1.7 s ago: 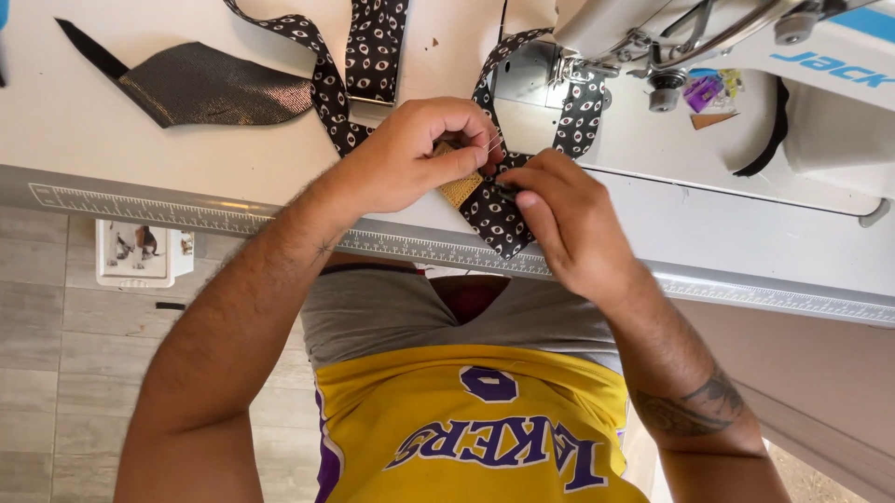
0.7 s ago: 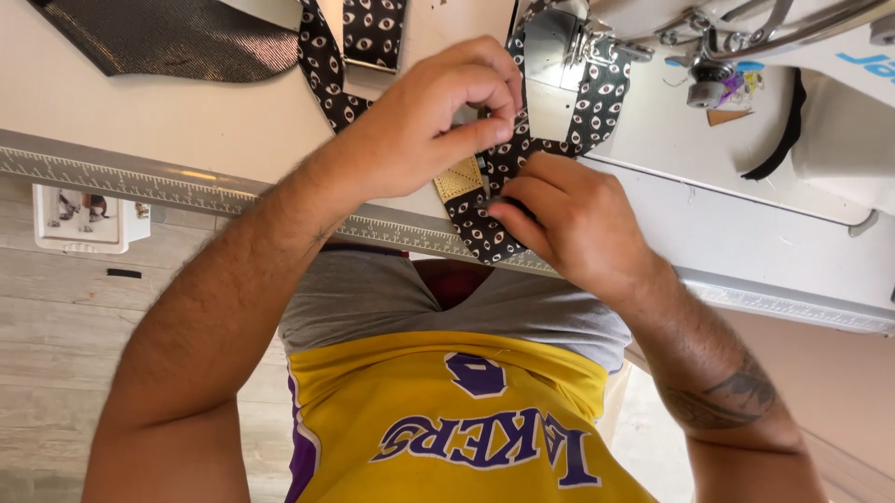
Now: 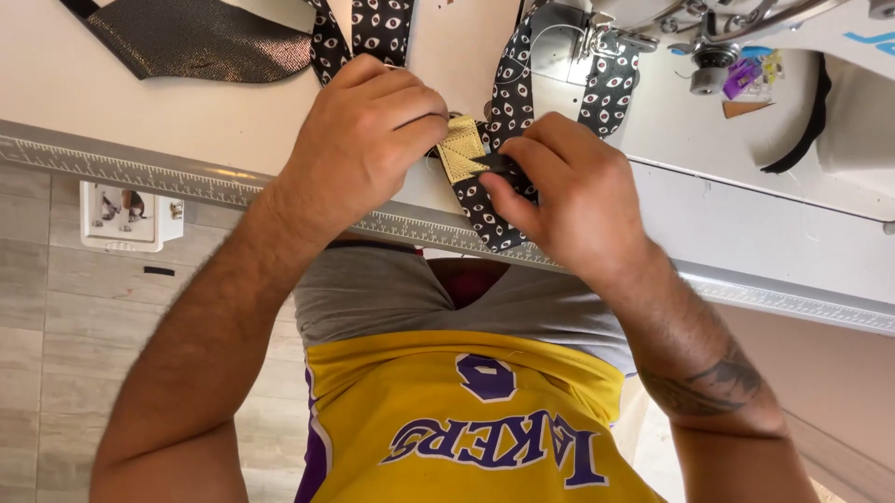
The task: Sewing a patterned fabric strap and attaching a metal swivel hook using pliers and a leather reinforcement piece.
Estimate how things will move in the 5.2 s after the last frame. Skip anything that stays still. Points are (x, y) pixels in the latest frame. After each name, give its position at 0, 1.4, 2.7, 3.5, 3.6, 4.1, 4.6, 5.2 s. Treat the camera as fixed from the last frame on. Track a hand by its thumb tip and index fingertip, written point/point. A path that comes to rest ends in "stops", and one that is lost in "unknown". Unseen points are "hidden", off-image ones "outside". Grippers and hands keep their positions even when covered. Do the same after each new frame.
black eye-patterned strap with gold leather tab and swivel hook: (503, 133) (506, 158) (495, 198) (507, 208) (510, 209) stops
black thread snips: (506, 168) (571, 169) (517, 287) (529, 266) (529, 264) (676, 194) (566, 250) (570, 249)
left hand: (449, 113)/(439, 131) (458, 168)/(482, 113) (453, 245)/(439, 267) (452, 253)/(446, 274) (453, 260)/(447, 283) (441, 268)/(440, 294) (446, 285)/(447, 308) (460, 304)/(451, 319)
right hand: (485, 173)/(506, 153) (532, 155)/(547, 150) (520, 256)/(484, 263) (516, 277)/(513, 230) (512, 278)/(511, 229) (678, 210)/(646, 185) (532, 266)/(551, 227) (553, 268)/(557, 227)

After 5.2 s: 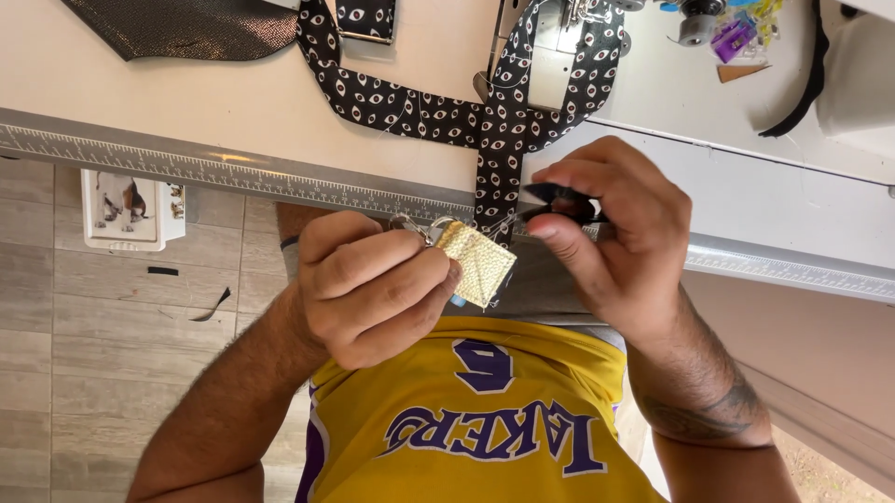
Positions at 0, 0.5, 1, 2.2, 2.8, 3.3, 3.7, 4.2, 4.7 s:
black eye-patterned strap with gold leather tab and swivel hook: (499, 168) (493, 174) (495, 178) (483, 175) (485, 176) (482, 174) (488, 176) (498, 176) (488, 178)
black thread snips: (562, 204) (524, 279) (548, 285) (704, 292) (517, 252) (510, 251) (541, 239) (590, 181) (552, 278)
left hand: (450, 260)/(443, 279) (438, 260)/(435, 277) (443, 259)/(445, 275) (420, 263)/(420, 280) (439, 293)/(443, 292) (434, 301)/(440, 301) (452, 312)/(461, 297) (446, 306)/(452, 310) (459, 313)/(456, 307)
right hand: (544, 222)/(549, 184) (501, 296)/(513, 256) (525, 307)/(529, 261) (673, 339)/(645, 287) (501, 271)/(523, 220) (500, 270)/(512, 219) (513, 254)/(512, 208) (569, 173)/(575, 153) (504, 283)/(514, 250)

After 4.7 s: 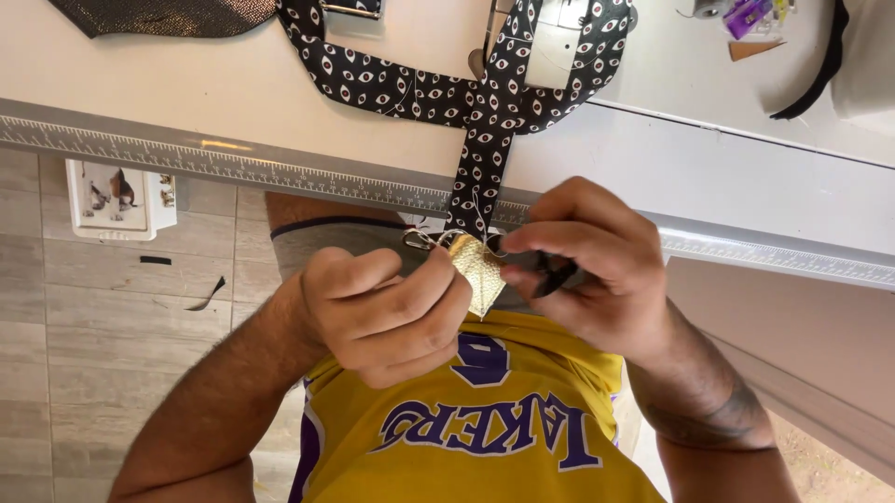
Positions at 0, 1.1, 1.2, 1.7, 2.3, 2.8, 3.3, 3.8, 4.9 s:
black thread snips: (551, 271) (661, 196) (612, 226) (528, 262) (529, 261) (529, 255) (523, 271) (533, 260) (641, 180)
left hand: (451, 312)/(448, 304) (437, 291)/(431, 302) (443, 298)/(435, 304) (442, 301)/(446, 299) (444, 309)/(445, 313) (442, 295)/(445, 303) (465, 287)/(444, 307) (439, 300)/(457, 302) (425, 280)/(444, 284)
right hand: (500, 277)/(510, 242) (622, 193)/(643, 165) (577, 255)/(590, 200) (518, 287)/(525, 244) (506, 277)/(519, 245) (516, 281)/(518, 233) (525, 296)/(512, 228) (524, 279)/(522, 235) (611, 170)/(615, 168)

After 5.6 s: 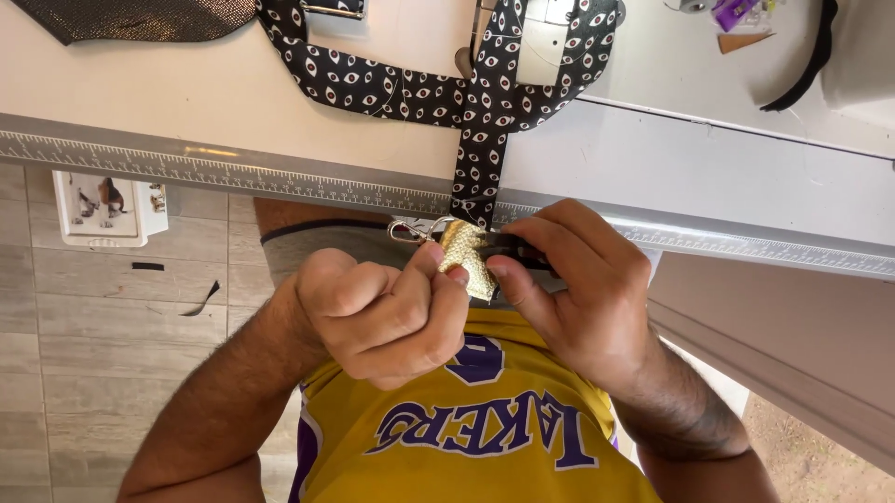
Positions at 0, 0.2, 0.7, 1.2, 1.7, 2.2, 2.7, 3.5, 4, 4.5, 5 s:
black eye-patterned strap with gold leather tab and swivel hook: (480, 165) (480, 162) (480, 165) (477, 164) (473, 165) (476, 164) (470, 159) (459, 150) (472, 157) (469, 154) (481, 152)
black thread snips: (515, 250) (512, 251) (518, 246) (513, 246) (513, 250) (521, 250) (519, 268) (567, 252) (554, 281) (579, 293) (559, 298)
left hand: (448, 265)/(464, 278) (457, 280)/(465, 280) (446, 315)/(459, 290) (455, 292)/(466, 293) (466, 291)/(471, 297) (459, 295)/(468, 296) (461, 307)/(450, 321) (461, 241)/(453, 269) (501, 255)/(485, 229) (487, 272)/(456, 192) (495, 325)/(493, 320)
right hand: (494, 260)/(507, 233) (487, 258)/(503, 238) (499, 259)/(509, 228) (496, 273)/(511, 228) (492, 276)/(504, 234) (505, 273)/(510, 235) (512, 297)/(505, 258) (574, 314)/(541, 251) (508, 263)/(511, 256) (510, 274)/(513, 269) (507, 303)/(512, 287)

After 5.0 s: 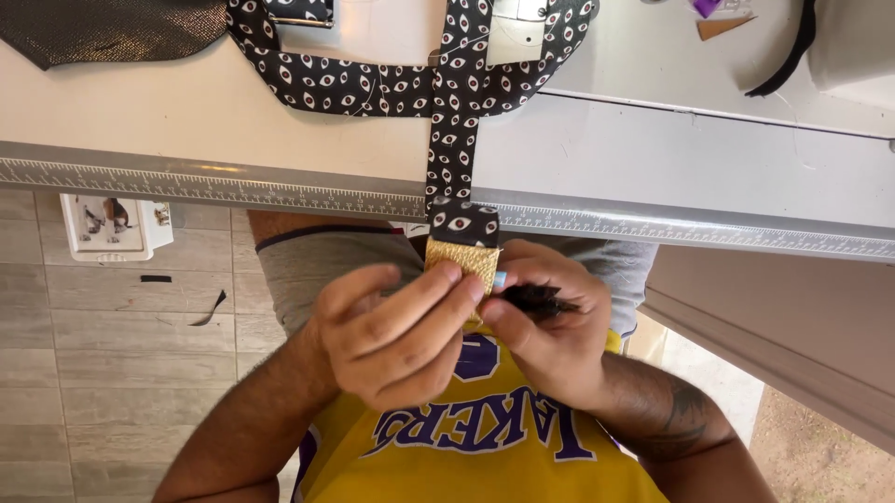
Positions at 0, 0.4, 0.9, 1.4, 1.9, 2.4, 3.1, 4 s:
black eye-patterned strap with gold leather tab and swivel hook: (450, 156) (484, 155) (431, 152) (436, 150) (438, 164) (441, 168) stops
black thread snips: (537, 299) (539, 283) (561, 280) (563, 269) (542, 271) (533, 264) (550, 265) (559, 273)
left hand: (470, 329)/(470, 324) (483, 281)/(471, 212) (499, 304)/(502, 252) (495, 290)/(473, 272) (497, 286)/(474, 275) (498, 279)/(473, 264) (497, 278)/(475, 264) (503, 276)/(482, 274)
right hand: (486, 306)/(490, 290) (493, 273)/(502, 269) (514, 273)/(519, 272) (555, 284)/(529, 262) (556, 271)/(529, 273) (547, 267)/(520, 271) (539, 268)/(528, 277) (545, 281)/(529, 277)

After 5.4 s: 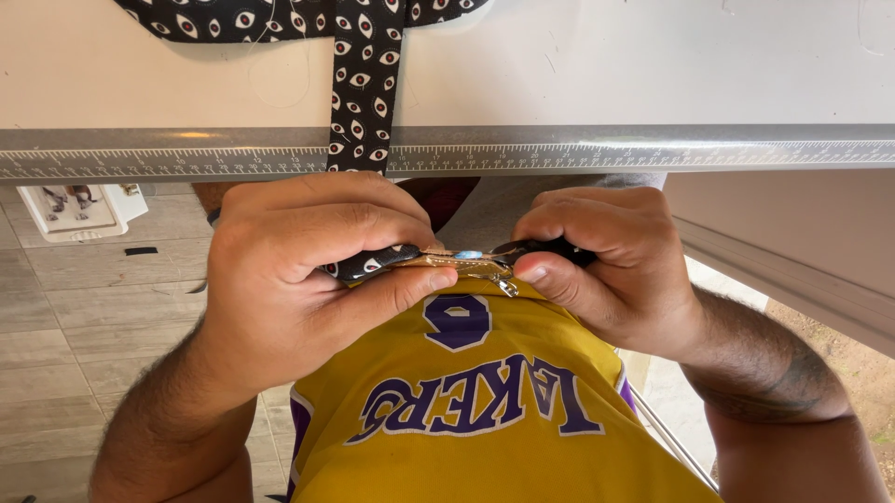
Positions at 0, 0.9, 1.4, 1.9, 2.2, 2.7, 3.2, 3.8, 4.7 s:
black eye-patterned strap with gold leather tab and swivel hook: (361, 123) (359, 117) (382, 122) (401, 124) (387, 122) (386, 138) (378, 147) (372, 146) (368, 150)
black thread snips: (545, 251) (548, 245) (546, 243) (534, 248) (530, 247) (524, 259) (515, 268) (511, 264) (506, 265)
left hand: (462, 266)/(435, 255) (468, 253)/(469, 206) (428, 229)/(469, 256) (483, 252)/(434, 264) (467, 253)/(440, 212) (451, 279)/(446, 257) (456, 292)/(443, 270) (462, 287)/(445, 267) (461, 280)/(439, 266)
right hand: (520, 270)/(520, 259) (516, 262)/(521, 248) (514, 258)/(517, 244) (504, 270)/(515, 240) (508, 271)/(518, 237) (504, 285)/(511, 251) (502, 294)/(506, 267) (491, 299)/(496, 258) (486, 294)/(496, 259)

